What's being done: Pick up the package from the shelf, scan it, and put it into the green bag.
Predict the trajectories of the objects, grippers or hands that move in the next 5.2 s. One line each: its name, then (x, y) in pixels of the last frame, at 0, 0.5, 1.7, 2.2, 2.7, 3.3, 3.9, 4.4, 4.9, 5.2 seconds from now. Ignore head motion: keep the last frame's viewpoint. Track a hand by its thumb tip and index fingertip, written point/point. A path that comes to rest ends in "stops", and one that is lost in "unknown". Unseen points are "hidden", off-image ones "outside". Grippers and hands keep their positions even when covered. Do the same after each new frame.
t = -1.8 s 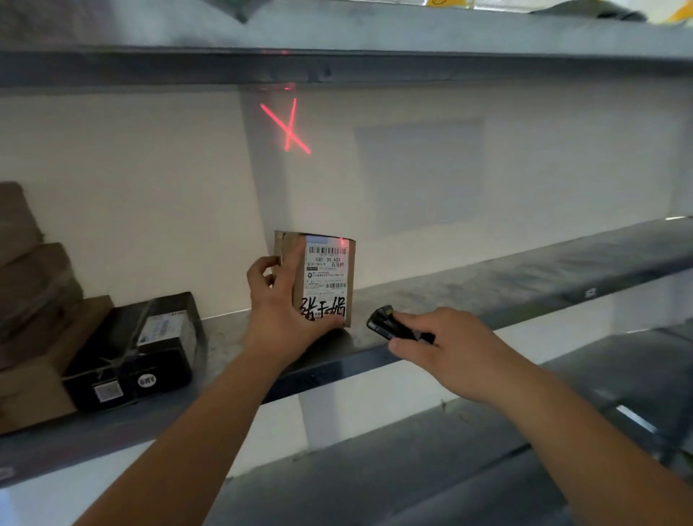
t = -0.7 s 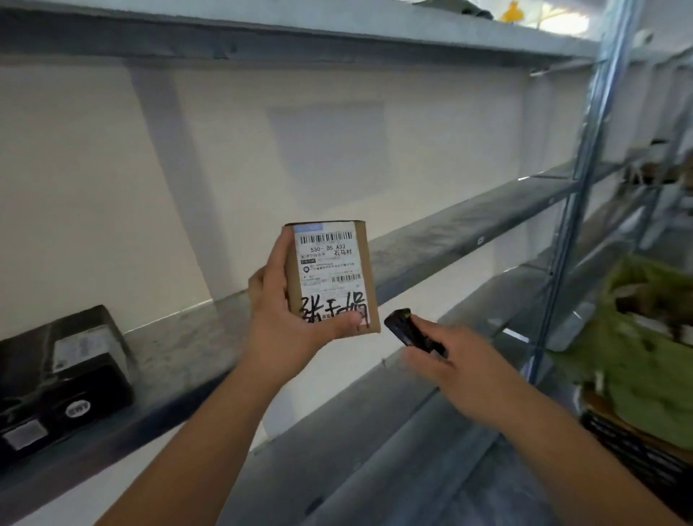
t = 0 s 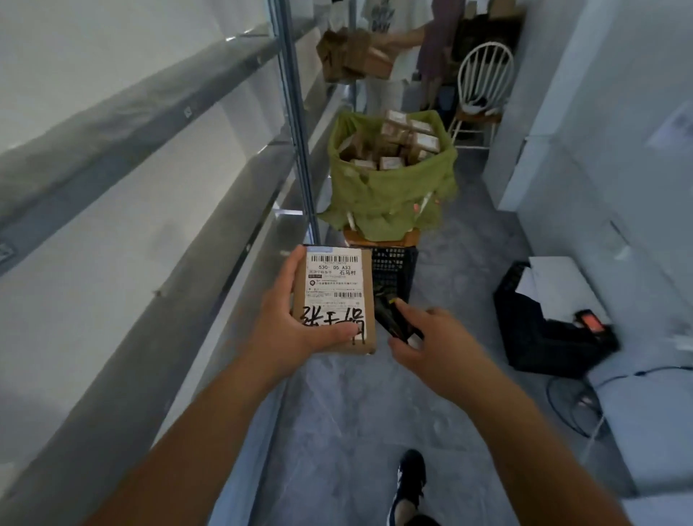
black handheld barcode scanner: (393, 319) (460, 256) (391, 155) (391, 128) (390, 118) (387, 126) (385, 128) stops
small brown parcel with handwritten name: (335, 298) (421, 235) (354, 137) (360, 116) (363, 113) (366, 128) stops
left hand: (357, 333)/(313, 246) (442, 255)/(402, 204) (363, 139)/(341, 122) (367, 117)/(347, 106) (368, 111)/(352, 102) (369, 129)/(359, 113) (367, 130)/(355, 121) (365, 128)/(353, 127) (366, 139)/(352, 129) (368, 148)/(347, 142)
right hand: (390, 335)/(399, 292) (456, 266)/(467, 239) (388, 158)/(399, 148) (389, 130)/(397, 122) (387, 119)/(396, 112) (382, 125)/(395, 123) (380, 128)/(392, 126) (382, 128)/(395, 126) (385, 130)/(389, 124) (389, 135)/(386, 127)

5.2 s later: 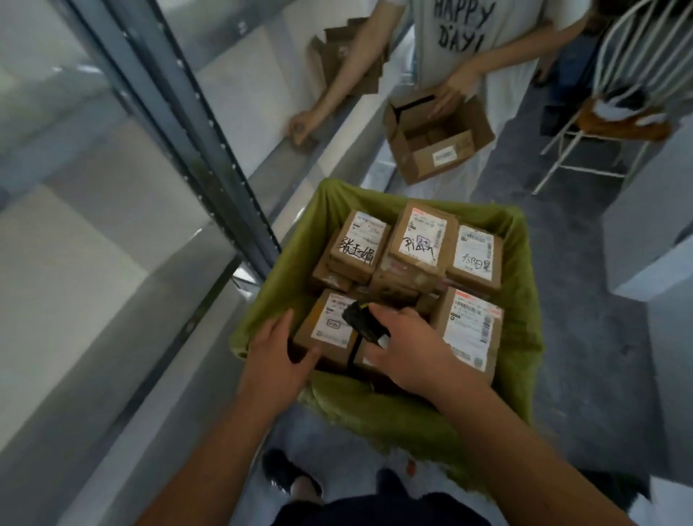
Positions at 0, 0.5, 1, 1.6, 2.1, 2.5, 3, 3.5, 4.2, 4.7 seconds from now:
black handheld barcode scanner: (366, 322) (162, 496) hidden hidden hidden hidden hidden hidden hidden hidden
left hand: (318, 346)/(285, 309) outside unknown
right hand: (363, 339)/(370, 295) (168, 525)/(154, 450) unknown

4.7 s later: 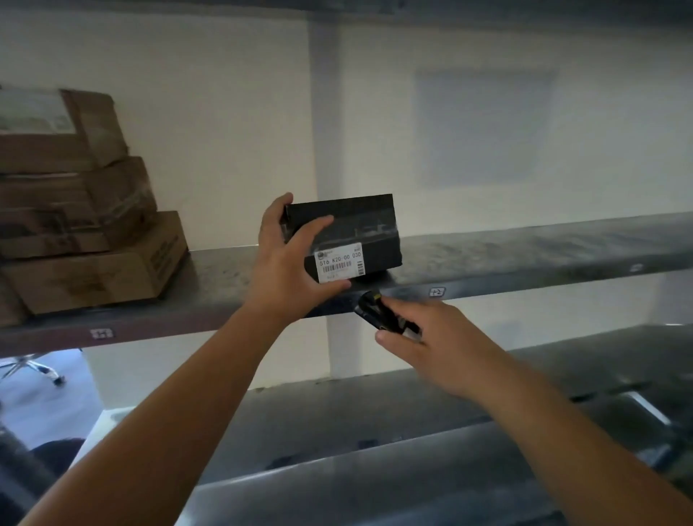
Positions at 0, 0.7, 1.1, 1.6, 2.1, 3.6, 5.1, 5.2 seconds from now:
black handheld barcode scanner: (381, 313) (412, 363) (421, 350) (426, 450) outside outside outside outside
black box with white label: (342, 237) (358, 242) (364, 259) (349, 361) outside outside outside outside
left hand: (347, 284)/(324, 218) (356, 289)/(343, 222) (368, 309)/(334, 240) (347, 425)/(323, 335) outside/(470, 493) outside outside outside
right hand: (378, 329)/(374, 293) (416, 380)/(409, 344) (425, 366)/(417, 334) (418, 467)/(428, 433) outside outside outside outside

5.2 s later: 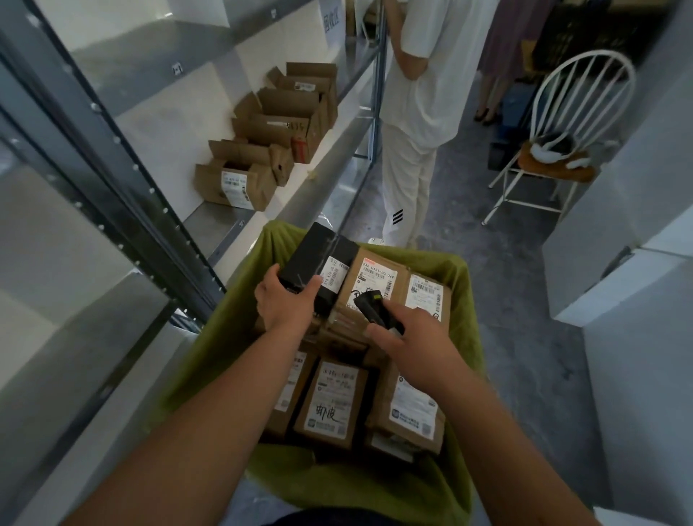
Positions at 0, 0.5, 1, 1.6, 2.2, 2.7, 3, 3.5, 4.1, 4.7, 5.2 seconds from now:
black handheld barcode scanner: (377, 310) (369, 321) (318, 358) outside hidden hidden hidden hidden hidden hidden hidden
left hand: (316, 280)/(274, 265) (313, 300)/(270, 284) (275, 374)/(236, 332) outside unknown
right hand: (370, 323)/(379, 300) (363, 333)/(369, 310) (315, 377)/(319, 334) outside/(86, 489) unknown

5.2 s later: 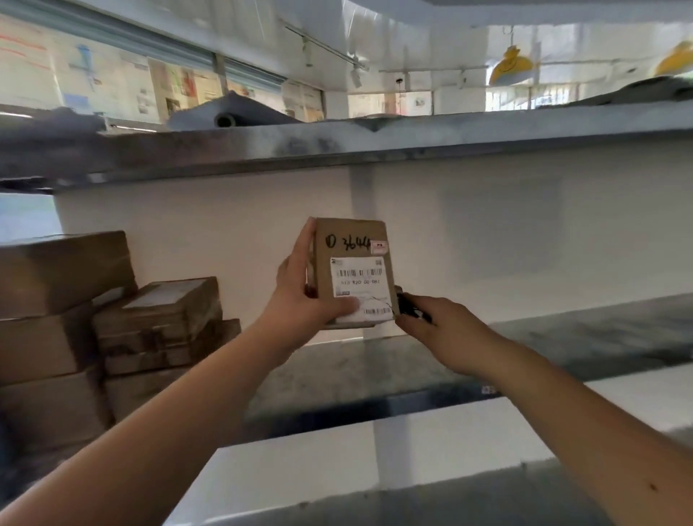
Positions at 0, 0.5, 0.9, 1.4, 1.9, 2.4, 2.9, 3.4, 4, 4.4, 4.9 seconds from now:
black handheld barcode scanner: (409, 306) (510, 352) (494, 413) (457, 435) (517, 462) outside outside outside outside outside outside
brown parcel marked 3644: (352, 272) (444, 319) (415, 324) (387, 321) (449, 336) outside outside outside outside outside outside
left hand: (357, 302)/(318, 219) (484, 387)/(423, 284) (439, 386)/(412, 298) (405, 377)/(385, 295) (465, 407)/(440, 303) outside outside outside outside outside outside
right hand: (396, 311)/(388, 296) (509, 360)/(488, 339) (500, 429)/(482, 384) (461, 450)/(451, 410) (517, 480)/(516, 440) outside outside outside outside outside outside

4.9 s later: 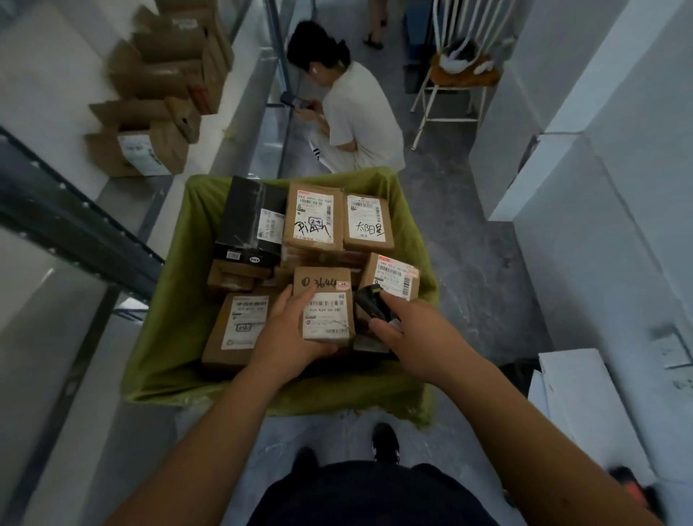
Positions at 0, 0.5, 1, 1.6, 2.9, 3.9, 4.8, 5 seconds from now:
black handheld barcode scanner: (375, 304) (360, 311) (263, 424) outside hidden hidden hidden hidden
left hand: (338, 348)/(312, 282) (329, 355)/(293, 301) (234, 473)/(183, 445) unknown
right hand: (373, 317)/(380, 291) (363, 322)/(361, 292) (272, 441)/(248, 391) outside unknown

